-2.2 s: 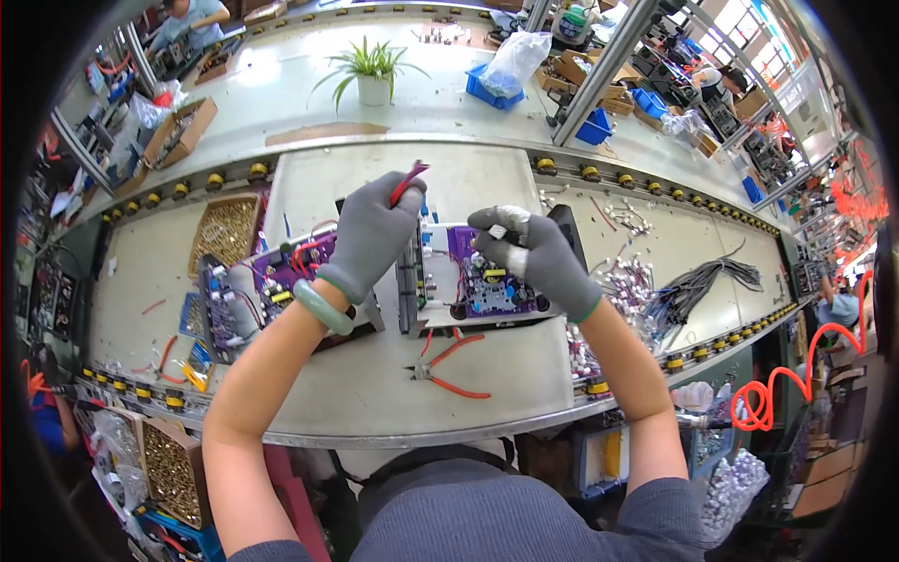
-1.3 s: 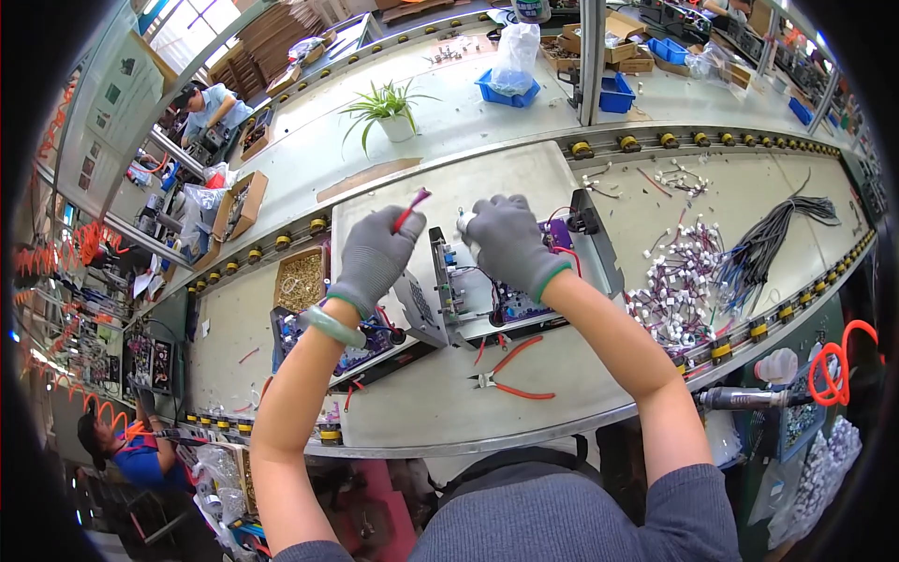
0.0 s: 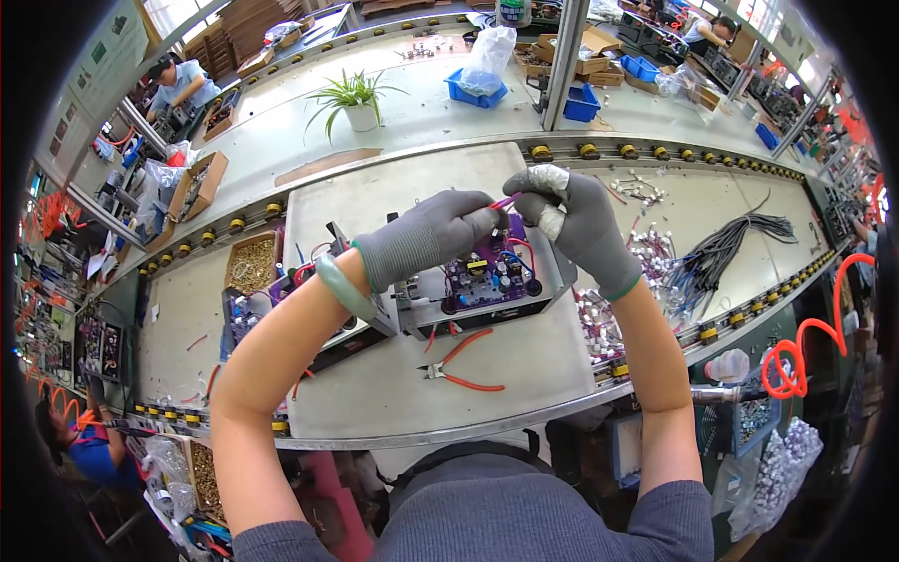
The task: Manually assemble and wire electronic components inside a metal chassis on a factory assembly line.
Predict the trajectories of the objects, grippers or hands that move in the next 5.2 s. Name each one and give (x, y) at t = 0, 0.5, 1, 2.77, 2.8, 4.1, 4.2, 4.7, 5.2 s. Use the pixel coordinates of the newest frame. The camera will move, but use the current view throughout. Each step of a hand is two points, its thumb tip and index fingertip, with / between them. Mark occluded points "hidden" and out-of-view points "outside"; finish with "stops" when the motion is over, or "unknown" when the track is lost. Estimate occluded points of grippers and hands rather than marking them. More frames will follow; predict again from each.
red wires with purple terminals: (501, 204) (505, 199) (526, 216) (527, 222) (527, 222) (523, 224) (522, 224) (526, 228) (527, 220)
left hand: (495, 221)/(492, 223) (505, 214)/(500, 213) (523, 223)/(512, 223) (520, 223)/(513, 223) (520, 227)/(512, 227) (517, 230)/(513, 226) (516, 229)/(513, 227) (519, 227)/(513, 225) (507, 228)/(503, 224)
right hand: (521, 201)/(512, 188) (516, 202)/(512, 194) (554, 235)/(556, 211) (548, 233)/(549, 202) (548, 232)/(549, 201) (548, 236)/(546, 205) (548, 234)/(546, 203) (547, 235)/(543, 208) (548, 226)/(547, 195)

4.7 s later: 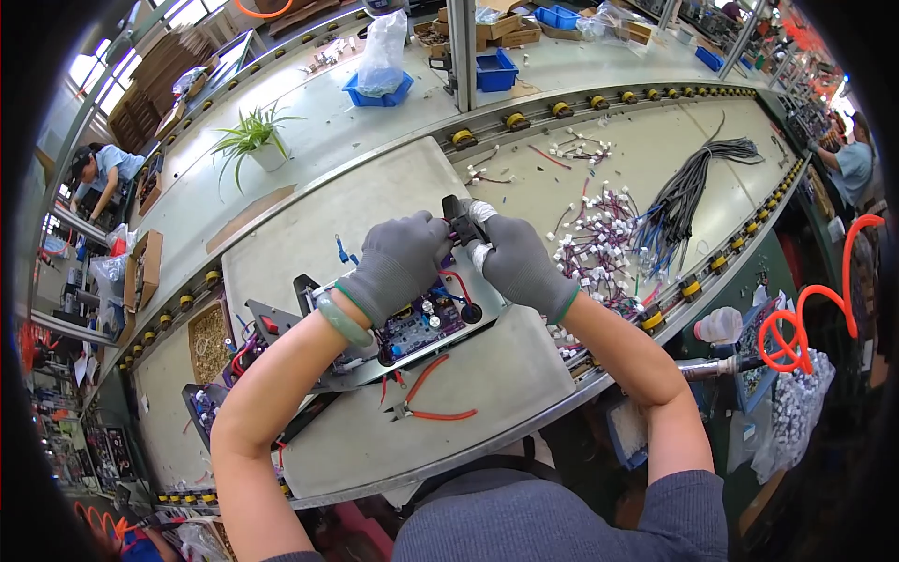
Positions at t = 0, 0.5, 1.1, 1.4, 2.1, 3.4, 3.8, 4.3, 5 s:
red wires with purple terminals: (451, 239) (451, 229) (426, 255) (454, 233) (440, 235) (427, 251) hidden hidden hidden
left hand: (442, 241)/(436, 240) (429, 245)/(425, 241) (411, 274)/(402, 272) (382, 300)/(367, 275) (367, 301)/(351, 275) (416, 278)/(400, 272) (367, 299)/(340, 261) (346, 307)/(301, 267) (330, 310)/(312, 274)
right hand: (477, 241)/(466, 209) (475, 231)/(467, 193) (429, 265)/(416, 254) (432, 256)/(429, 247) (456, 262)/(454, 254) (432, 272)/(422, 260) (442, 253)/(435, 254) (446, 259)/(446, 253) (451, 260)/(442, 263)

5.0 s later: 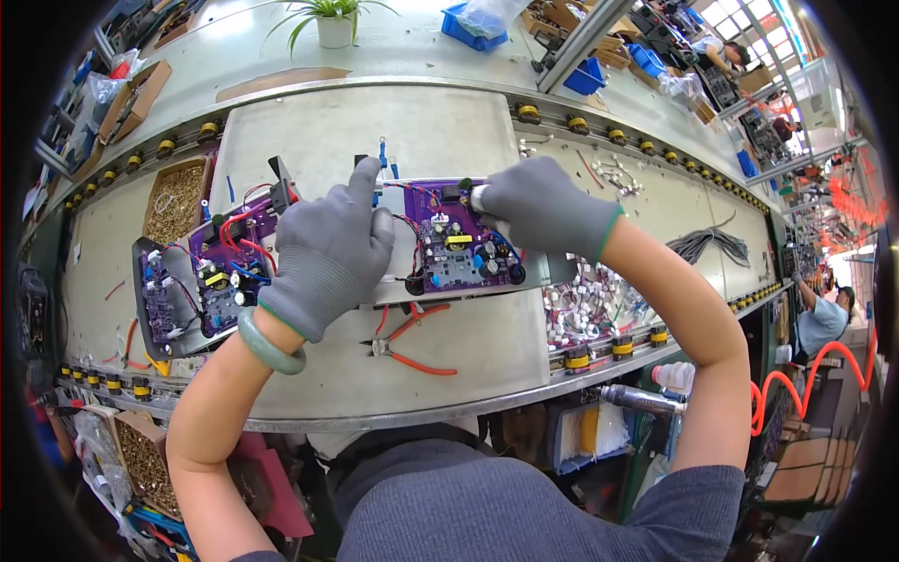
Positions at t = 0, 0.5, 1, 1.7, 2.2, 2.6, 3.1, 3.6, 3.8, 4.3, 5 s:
metal chassis with purple circuit board: (447, 242) (480, 204) stops
metal chassis with purple circuit board: (218, 275) (218, 275) (223, 272) (227, 269) (214, 276) (229, 278) (229, 278) (236, 280) (223, 291) (231, 288) (217, 300)
black power cable with blue leads: hidden hidden hidden hidden (680, 255) (631, 292) (545, 322) (557, 284) (553, 285) (557, 277) (528, 313)
red wires with purple terminals: hidden (494, 218) (531, 179) stops
left hand: (371, 213)/(364, 166) (374, 345)/(380, 307) (364, 319)/(346, 300) (366, 287)/(352, 268) (347, 303)/(343, 276) (428, 357)/(427, 326) (336, 352)/(355, 336) (332, 299)/(324, 288) (325, 327)/(318, 303) (309, 289)/(305, 276) (244, 220)/(248, 211)
right hand: (509, 218)/(499, 218) (501, 216)/(495, 215) (515, 208)/(509, 182) (608, 229)/(615, 222) (671, 236)/(668, 240) (538, 324)/(539, 309) (395, 374)/(377, 352) (347, 265)/(325, 242) (346, 267)/(329, 251) (363, 279)/(353, 273) (284, 209)/(253, 160)

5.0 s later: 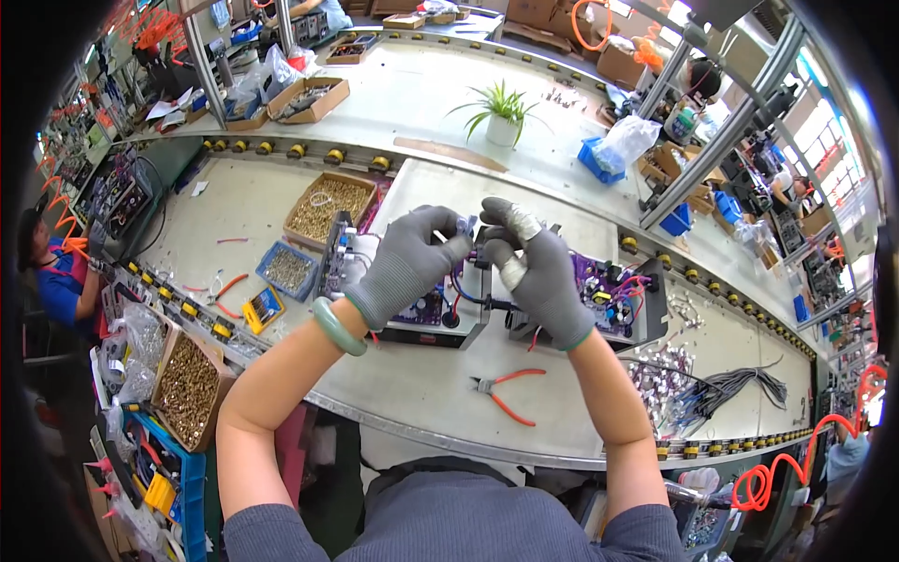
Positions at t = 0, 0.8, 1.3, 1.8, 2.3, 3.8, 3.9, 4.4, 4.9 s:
black power cable with blue leads: (625, 355) (626, 355) (630, 357) (629, 358) (631, 356) (606, 360) stops
left hand: (465, 238)/(460, 234) (449, 261)/(447, 255) (447, 268)/(444, 267) (449, 267)/(446, 266) (458, 264)/(456, 260) (451, 260)/(446, 257) (445, 262)/(441, 259) (449, 262)/(447, 260) (442, 262)/(435, 257)
right hand: (495, 244)/(490, 204) (476, 270)/(494, 237) (482, 273)/(495, 243) (484, 275)/(496, 242) (479, 272)/(493, 241) (479, 278)/(490, 243) stops

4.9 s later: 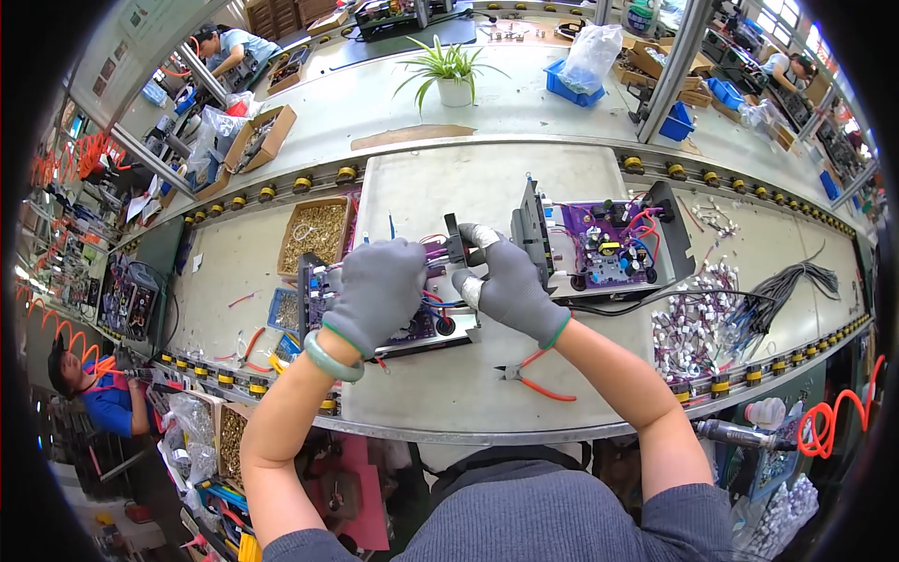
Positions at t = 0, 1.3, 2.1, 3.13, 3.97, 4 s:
black power cable with blue leads: hidden (755, 312) (784, 263) (772, 294) (672, 250) (671, 248)
left hand: (420, 268)/(411, 266) (329, 313)/(326, 303) (679, 339)/(698, 323) (658, 252)/(669, 240) (656, 261)/(648, 255) (656, 260)/(647, 253)
right hand: (461, 271)/(464, 233) (739, 319)/(746, 317) (722, 239)/(723, 224) (686, 250)/(684, 237) (682, 252)/(685, 249) (681, 249)/(685, 248)

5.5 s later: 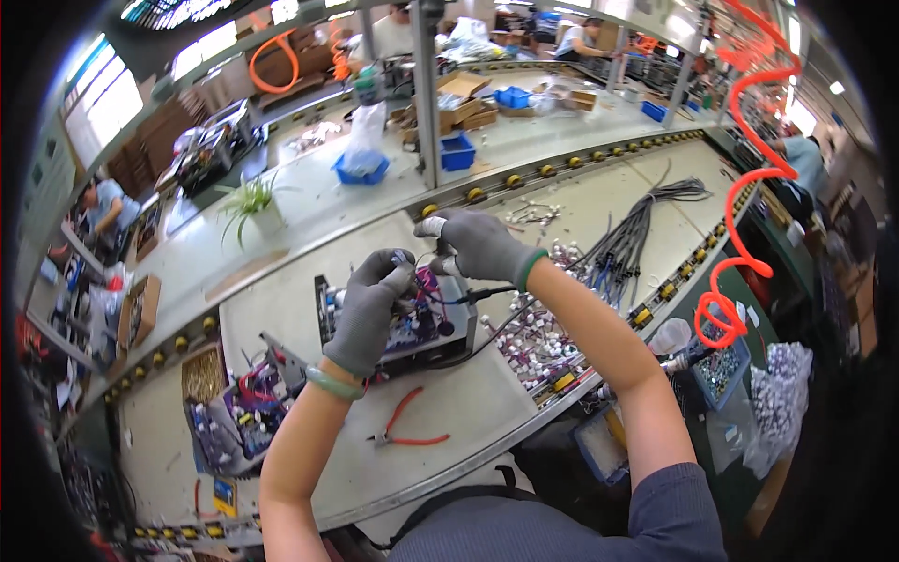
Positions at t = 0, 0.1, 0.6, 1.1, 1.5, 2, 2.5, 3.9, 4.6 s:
black power cable with blue leads: (503, 289) (499, 289) (504, 290) (474, 303) (465, 307) (557, 268) (468, 304) (556, 270) (563, 273)
left hand: (405, 266)/(411, 263) (394, 284)/(404, 280) (427, 270)/(428, 267) (446, 254)/(442, 249) (435, 281)/(426, 281) (432, 284)/(426, 285) (432, 273)/(423, 276) (430, 283)/(428, 281) (230, 317)/(233, 290)
right hand: (436, 267)/(423, 233) (431, 277)/(410, 242) (429, 255)/(419, 245) (454, 254)/(442, 230) (458, 269)/(457, 247) (461, 278)/(462, 260) (458, 263)/(456, 248) (468, 280)/(466, 263) (475, 257)/(468, 237)

